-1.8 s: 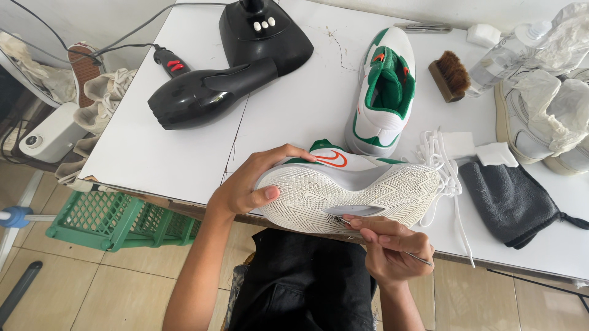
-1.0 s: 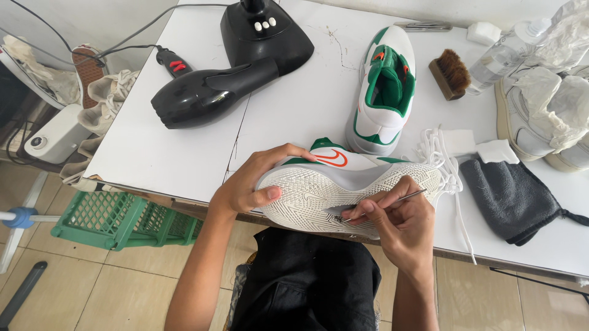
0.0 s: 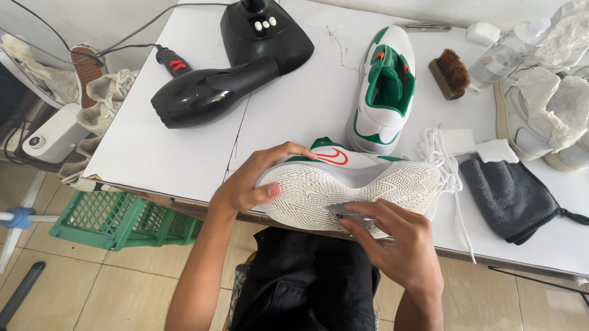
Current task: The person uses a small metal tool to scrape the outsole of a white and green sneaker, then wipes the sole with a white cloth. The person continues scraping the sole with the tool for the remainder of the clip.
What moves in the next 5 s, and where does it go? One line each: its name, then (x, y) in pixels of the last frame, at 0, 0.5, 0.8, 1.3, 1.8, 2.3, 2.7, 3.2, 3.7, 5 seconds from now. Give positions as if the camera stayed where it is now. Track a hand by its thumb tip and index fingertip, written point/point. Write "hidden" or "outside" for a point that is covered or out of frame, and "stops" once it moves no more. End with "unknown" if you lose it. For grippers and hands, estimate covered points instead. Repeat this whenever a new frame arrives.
thin metal scraping tool: (370, 219) (367, 221) (361, 222) (394, 235) (422, 255) (392, 232) (402, 242) (386, 251) (391, 246) (378, 250)
right hand: (343, 223)/(346, 209) (341, 210)/(346, 221) (361, 206)/(352, 223) (356, 223)/(369, 214) (421, 220)/(383, 214) (369, 227)/(374, 225) (372, 232)/(392, 232) (362, 237)/(389, 254) (369, 225)/(397, 248) (356, 228)/(379, 244)

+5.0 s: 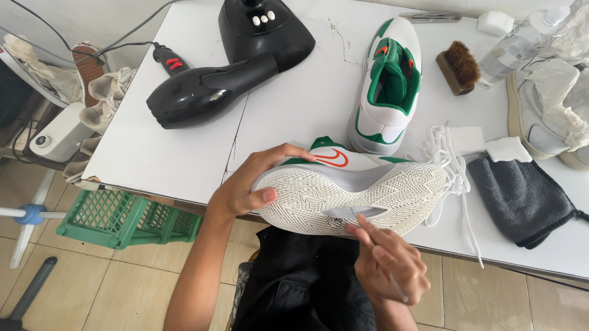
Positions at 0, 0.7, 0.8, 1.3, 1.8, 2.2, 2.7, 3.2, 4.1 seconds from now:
thin metal scraping tool: (379, 255) (383, 252) (383, 253) (385, 254) (375, 250) (383, 252) (387, 244) stops
right hand: (357, 231)/(380, 250) (360, 236)/(381, 248) (360, 235)/(379, 248) (357, 236)/(377, 252) (354, 232)/(362, 245) (356, 239)/(376, 252) (364, 225)/(385, 245) stops

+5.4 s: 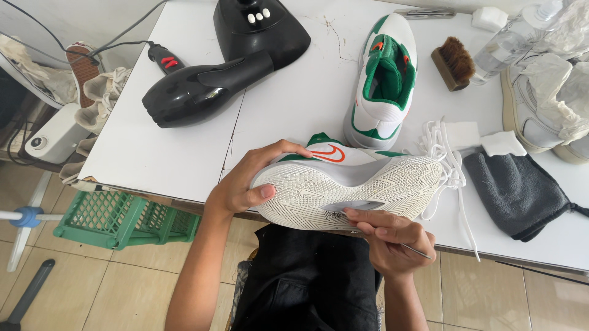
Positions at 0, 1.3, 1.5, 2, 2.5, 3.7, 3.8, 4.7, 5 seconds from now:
thin metal scraping tool: (384, 235) (383, 235) (384, 235) (383, 235) (379, 238) (384, 222) (381, 226) stops
right hand: (363, 222)/(386, 238) (363, 224)/(383, 238) (364, 223)/(386, 238) (361, 219)/(384, 238) (358, 225)/(379, 244) (360, 220)/(381, 228) (352, 222)/(374, 234) (360, 220)/(381, 232) (354, 216)/(376, 231)

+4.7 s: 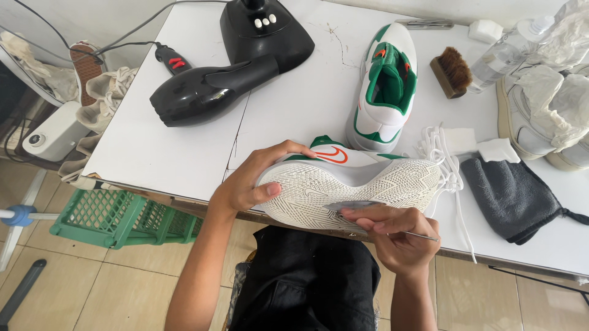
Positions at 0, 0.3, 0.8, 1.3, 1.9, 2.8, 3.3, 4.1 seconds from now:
thin metal scraping tool: (387, 226) (384, 227) (387, 219) (375, 226) (395, 225) (388, 219) (389, 236) (392, 225)
right hand: (362, 220)/(383, 233) (356, 216)/(378, 232) (374, 211)/(354, 199) (344, 218)/(339, 215) (386, 206)/(382, 235) (369, 217)/(389, 217) (360, 224)/(384, 238) (372, 221)/(391, 228)

